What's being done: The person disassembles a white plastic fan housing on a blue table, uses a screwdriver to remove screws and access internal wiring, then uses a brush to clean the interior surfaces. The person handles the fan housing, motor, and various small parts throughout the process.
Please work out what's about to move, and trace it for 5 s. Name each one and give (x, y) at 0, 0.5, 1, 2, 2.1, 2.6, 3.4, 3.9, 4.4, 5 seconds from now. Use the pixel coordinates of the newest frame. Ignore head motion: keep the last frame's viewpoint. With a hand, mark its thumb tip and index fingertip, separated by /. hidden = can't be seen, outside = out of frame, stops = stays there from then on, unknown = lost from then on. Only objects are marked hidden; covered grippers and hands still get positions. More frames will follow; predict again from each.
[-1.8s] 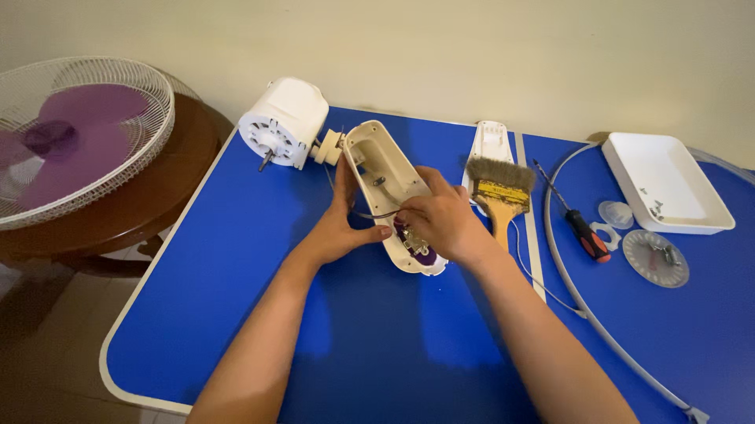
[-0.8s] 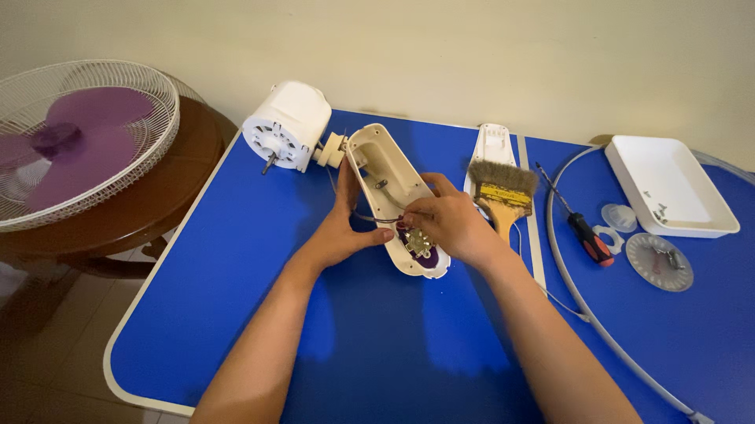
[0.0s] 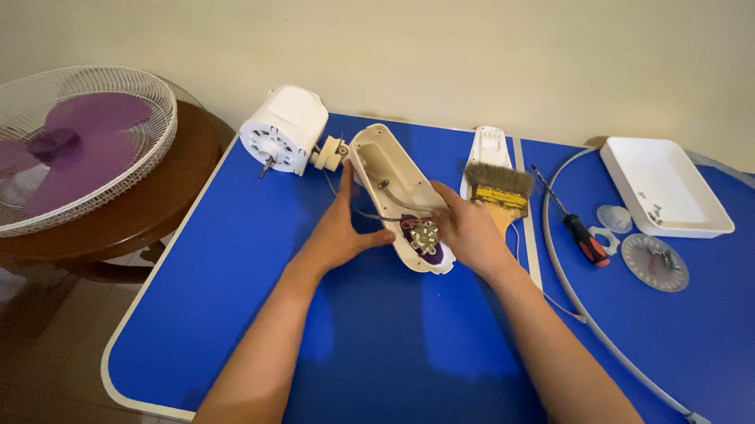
white plastic fan housing: (399, 200) (399, 207) (394, 195) (388, 204) (385, 205) (397, 208) (397, 208) (397, 208) (397, 208) (412, 209)
white fan motor: (284, 130) (284, 130) (284, 130) (284, 130) (284, 130) (281, 128) (291, 117) (317, 131) (319, 131) (310, 133)
grey motor cable: (370, 216) (371, 222) (342, 203) (333, 218) (329, 219) (317, 178) (290, 169) (274, 163) (362, 128) (411, 141)
left hand: (397, 239)/(344, 159) (360, 223)/(364, 203) (324, 204)/(327, 195) (314, 193)/(319, 170) (297, 182)/(298, 170) (285, 157)/(256, 141) (301, 138)/(258, 127) (279, 150)/(281, 158) (328, 106)/(331, 109) (344, 195)/(337, 172)
right hand: (434, 213)/(432, 183) (450, 202)/(432, 178) (446, 196)/(427, 159) (435, 212)/(416, 189) (425, 212)/(411, 192) (315, 202)/(330, 194) (274, 188)/(273, 190) (266, 177)/(257, 168) (358, 129)/(357, 121) (428, 146)/(421, 149)

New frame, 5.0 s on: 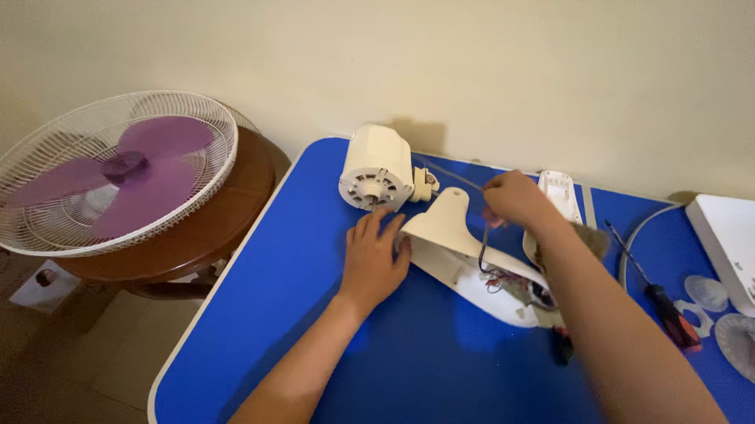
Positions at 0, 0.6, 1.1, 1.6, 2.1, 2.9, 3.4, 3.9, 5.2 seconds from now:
white plastic fan housing: (472, 261) (475, 269) (493, 273) (499, 280) (494, 280) (488, 282) (488, 274) (492, 276) (493, 280)
grey motor cable: (472, 185) (506, 188) (461, 226) (437, 196) (441, 227) (465, 238) (469, 235) (465, 238) (433, 233)
wide paintbrush with wooden handle: (586, 250) (586, 250) (586, 250) (586, 250) (586, 250) (586, 250) (586, 250) (586, 250) (661, 247)
left hand: (404, 244)/(399, 219) (416, 230)/(414, 213) (462, 240)/(451, 201) (460, 229)/(446, 197) (452, 228)/(445, 206) (476, 243)/(445, 197) (469, 247)/(443, 203) (474, 258)/(437, 203) (491, 286)/(429, 229)
right hand: (494, 195)/(483, 196) (525, 200)/(529, 212) (441, 205)/(424, 176) (447, 205)/(441, 168) (543, 285)/(542, 271) (542, 304)/(535, 281) (550, 305)/(544, 290) (554, 308)/(546, 292) (644, 297)/(659, 312)

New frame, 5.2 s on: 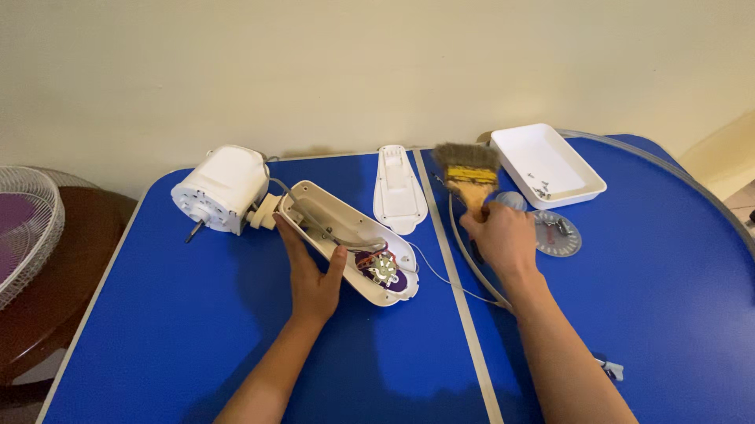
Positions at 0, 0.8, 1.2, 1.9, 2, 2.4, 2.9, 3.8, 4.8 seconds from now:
white plastic fan housing: (348, 243) (333, 226) (333, 233) (326, 235) (325, 235) (331, 231) stops
wide paintbrush with wooden handle: (470, 177) (463, 193) stops
white plastic cover plate: (399, 191) (399, 191) (399, 191) (397, 189) (396, 190) (399, 190) (401, 197) (423, 156) (435, 221)
left hand: (342, 247)/(277, 216) (331, 238)/(266, 203) (287, 226)/(252, 213) (316, 250)/(248, 219) (321, 252)/(255, 218) (359, 272)/(346, 234) (356, 268)/(345, 233) (355, 267)/(344, 232) (411, 198)/(450, 199)
right hand: (465, 218)/(479, 226) (461, 228)/(476, 236) (460, 221)/(482, 214) (394, 219)/(428, 189) (394, 218)/(424, 188) (388, 213)/(428, 181) (396, 219)/(427, 193) (438, 165)/(444, 150) (447, 238)/(450, 213)

